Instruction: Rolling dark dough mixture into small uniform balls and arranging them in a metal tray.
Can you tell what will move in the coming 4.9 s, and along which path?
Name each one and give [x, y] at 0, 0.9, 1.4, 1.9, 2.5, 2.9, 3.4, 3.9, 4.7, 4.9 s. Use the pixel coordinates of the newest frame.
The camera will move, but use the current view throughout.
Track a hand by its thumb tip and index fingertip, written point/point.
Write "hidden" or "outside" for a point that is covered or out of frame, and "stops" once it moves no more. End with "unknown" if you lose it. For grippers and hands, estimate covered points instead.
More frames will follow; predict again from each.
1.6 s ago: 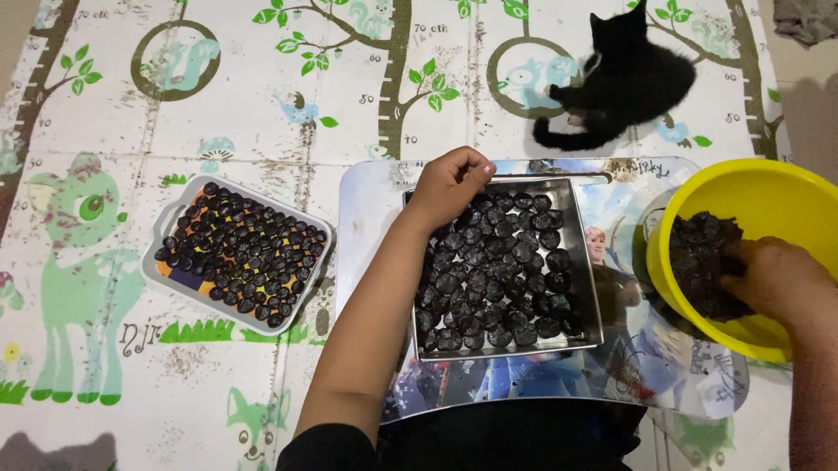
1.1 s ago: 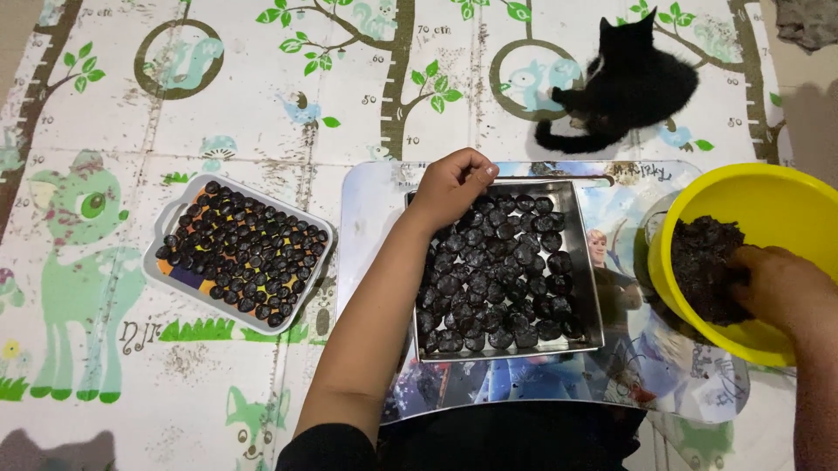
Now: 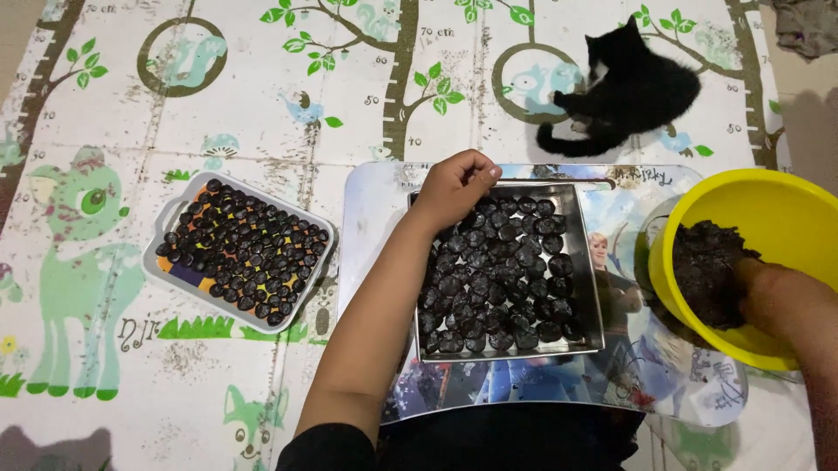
small piece of dark dough: [740, 279] [560, 252] [511, 181] [519, 203] [516, 210] [521, 208] [522, 197] [528, 203] [518, 205] [520, 197]
left hand: [496, 174]/[493, 181] [493, 167]/[496, 173] [507, 188]/[517, 179] [502, 203]/[506, 193] [512, 220]/[517, 212] [508, 209]/[517, 199] [509, 196]/[513, 168] [510, 206]/[515, 174] [510, 207]/[513, 166] [511, 195]/[516, 182]
right hand: [756, 306]/[746, 293] [553, 263]/[565, 251] [510, 185]/[513, 179] [501, 204]/[508, 198] [493, 219]/[520, 210] [494, 222]/[517, 201] [512, 205]/[502, 175] [509, 212]/[502, 185] [505, 212]/[495, 194] [515, 201]/[507, 183]

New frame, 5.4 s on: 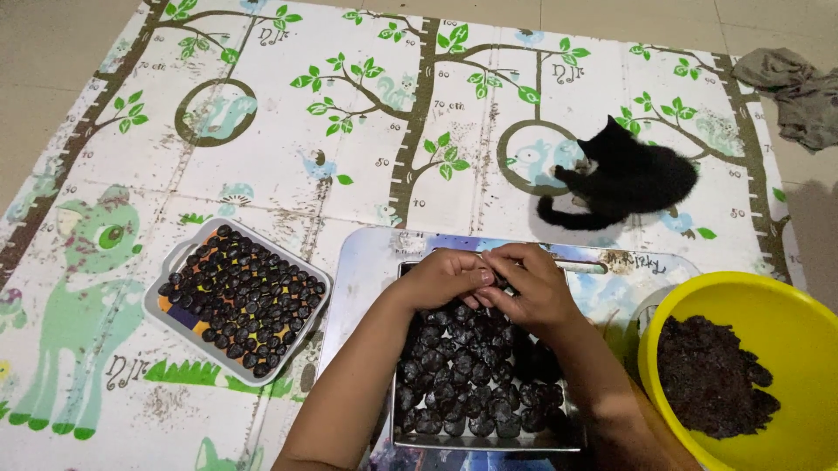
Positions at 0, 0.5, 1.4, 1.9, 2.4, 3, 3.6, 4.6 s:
right hand: [482, 286]/[483, 257] [485, 285]/[484, 267] [481, 295]/[475, 271] [482, 291]/[476, 271] [485, 292]/[477, 264] [481, 294]/[477, 274] stops

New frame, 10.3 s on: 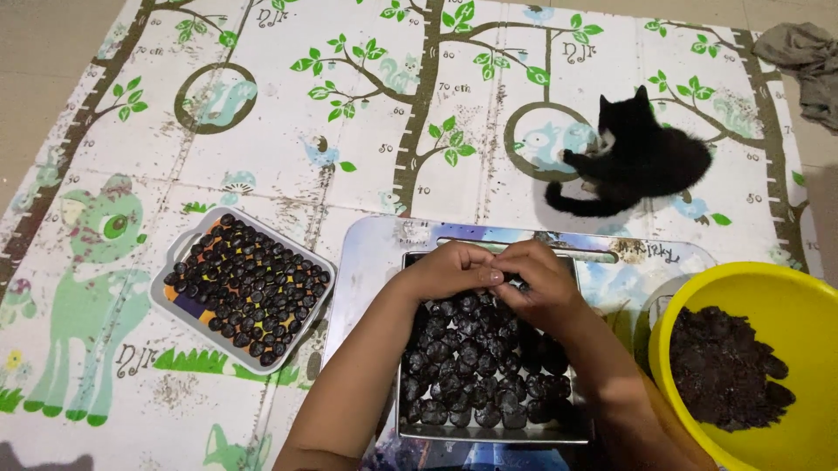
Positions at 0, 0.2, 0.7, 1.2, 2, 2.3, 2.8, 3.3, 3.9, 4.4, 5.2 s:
small piece of dark dough: [513, 279] [509, 274] [512, 281] [511, 276] [512, 277] [510, 274] [510, 271] [510, 270] [502, 260] [496, 258] [491, 258]
left hand: [496, 277]/[498, 281] [498, 273]/[498, 277] [496, 277]/[500, 279] [494, 275]/[496, 280] [497, 272]/[497, 279] [492, 276]/[490, 281] [496, 278]/[499, 280] [497, 268]/[499, 270] stops

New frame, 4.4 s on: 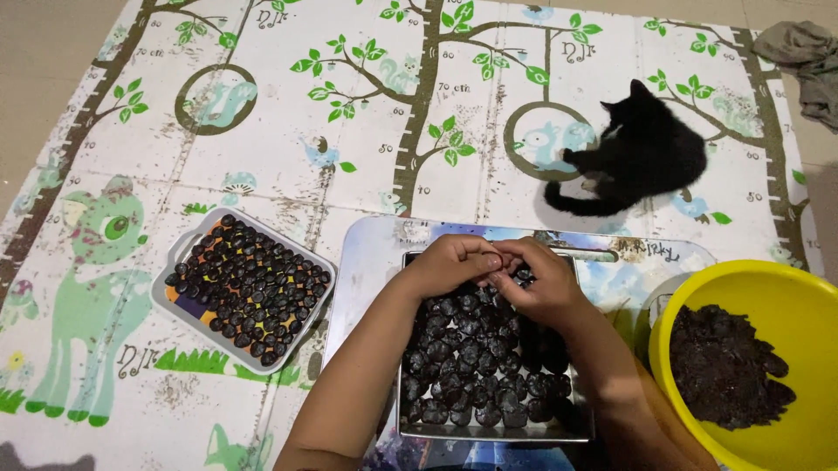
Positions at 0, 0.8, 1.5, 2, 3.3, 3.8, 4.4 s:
left hand: [498, 261]/[501, 264] [496, 265]/[500, 262] [496, 263]/[502, 264] [495, 265]/[499, 262] [499, 262]/[506, 245] [496, 254]/[498, 236] [493, 250]/[495, 243]
right hand: [494, 275]/[495, 246] [493, 275]/[494, 245] [497, 276]/[494, 247] [512, 267]/[498, 246] [504, 263]/[498, 262] [499, 267]/[501, 263] [515, 252]/[511, 240]

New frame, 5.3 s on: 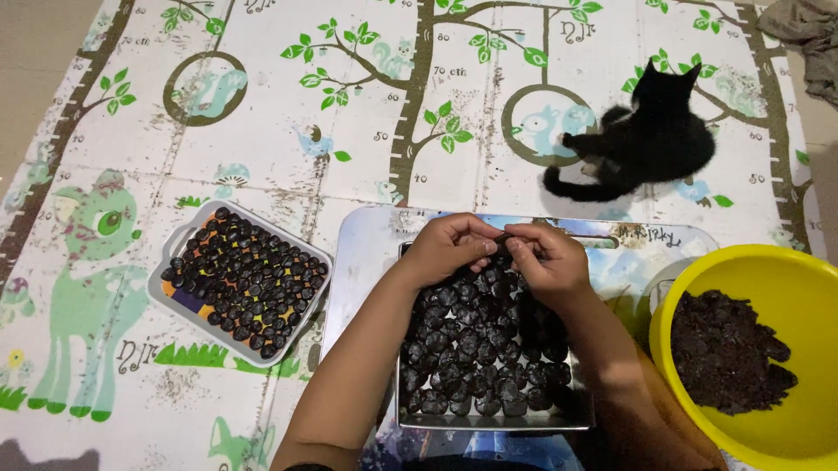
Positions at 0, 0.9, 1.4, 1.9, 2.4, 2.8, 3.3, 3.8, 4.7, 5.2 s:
left hand: [493, 248]/[495, 234] [489, 248]/[490, 235] [491, 247]/[491, 232] [493, 253]/[495, 238] [493, 252]/[494, 238] [493, 255]/[497, 240] [494, 254]/[490, 260] [496, 251]/[493, 257] [497, 263]/[494, 257] [495, 246]/[496, 242]
right hand: [515, 243]/[510, 228] [509, 251]/[505, 229] [511, 247]/[508, 225] [511, 248]/[513, 227] [508, 250]/[504, 256] [501, 257]/[504, 280] [504, 252]/[511, 276] [509, 254]/[507, 251] [510, 250]/[507, 247] [508, 261]/[508, 231]

